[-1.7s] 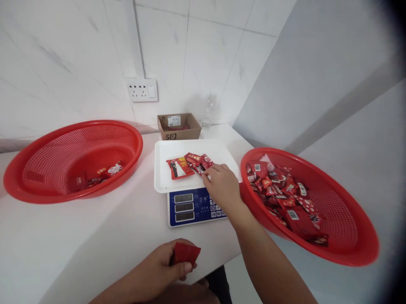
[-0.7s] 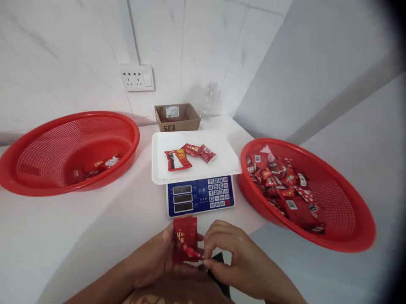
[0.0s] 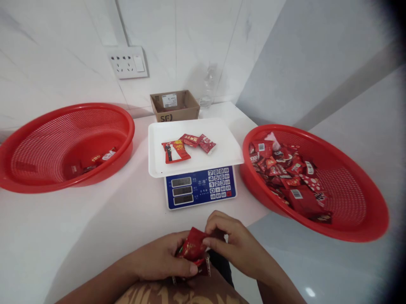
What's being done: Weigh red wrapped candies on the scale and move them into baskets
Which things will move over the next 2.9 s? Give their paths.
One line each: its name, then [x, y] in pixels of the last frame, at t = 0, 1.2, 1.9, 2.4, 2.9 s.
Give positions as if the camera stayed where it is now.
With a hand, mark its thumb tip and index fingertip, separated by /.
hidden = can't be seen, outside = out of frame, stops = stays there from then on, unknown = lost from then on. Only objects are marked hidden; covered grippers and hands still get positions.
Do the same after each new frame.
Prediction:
red patterned square packet: [195, 244] [198, 158] stops
small shiny red candy: [198, 263] [194, 244] [197, 248] hidden hidden
left hand: [200, 274]/[207, 259] [204, 255]/[204, 245] [206, 263]/[192, 257] [186, 223]/[187, 222] [136, 193]/[137, 186]
right hand: [205, 238]/[210, 243] [202, 241]/[207, 239] [202, 252]/[205, 264] [258, 211]/[240, 194] [193, 223]/[192, 229]

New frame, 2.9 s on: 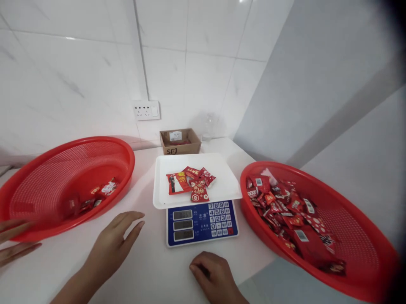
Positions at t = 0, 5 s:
right hand: [194, 265]/[192, 273] [265, 224]/[249, 200]

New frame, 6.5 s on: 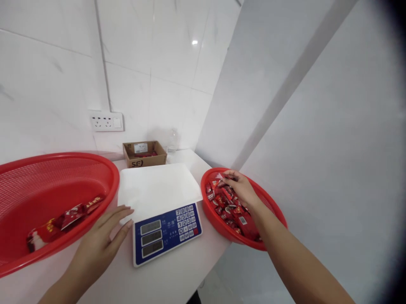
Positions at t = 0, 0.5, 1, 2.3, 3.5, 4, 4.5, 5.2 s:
red and brown wrapped candy: hidden [179, 194] [179, 194] [179, 194] [179, 194] [179, 194] [179, 194] [170, 195]
small dark red candy: hidden [169, 178] [183, 175] [167, 196] stops
red and black wrapped candy: hidden hidden hidden hidden hidden hidden [208, 188] [170, 186]
left hand: [130, 224]/[131, 212] [125, 229]/[130, 217] [146, 213]/[147, 195] [146, 208]/[151, 204] [144, 296]/outside unknown
right hand: [222, 178]/[224, 174] [166, 182]/[165, 178] [179, 177]/[179, 173] [206, 215]/[202, 200] [231, 225]/[224, 212] [224, 198]/[227, 199] [212, 189]/[213, 195] [171, 188]/[169, 180]

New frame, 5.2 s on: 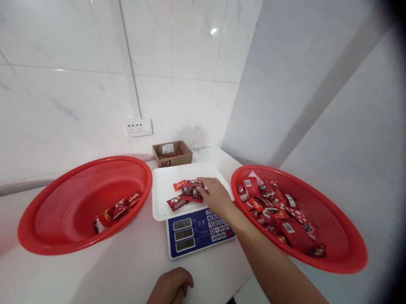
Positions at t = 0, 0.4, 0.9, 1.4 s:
red and brown wrapped candy: [199, 194] [208, 195] stops
red and black wrapped candy: [197, 185] [187, 191] stops
left hand: [172, 299]/[190, 291] [174, 297]/[190, 290] [178, 290]/[194, 288] [180, 276]/[196, 277]
right hand: [199, 187]/[196, 179] [210, 198]/[205, 189] [210, 266]/[204, 261] [205, 268]/[199, 267]

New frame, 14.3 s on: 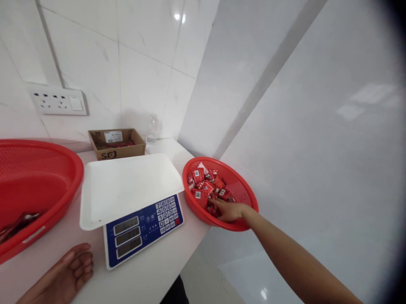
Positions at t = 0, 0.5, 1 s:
handful of red candies: [214, 205] [219, 199] [221, 174]
right hand: [217, 221]/[209, 198] [227, 206]/[216, 200] [215, 174]/[213, 167]

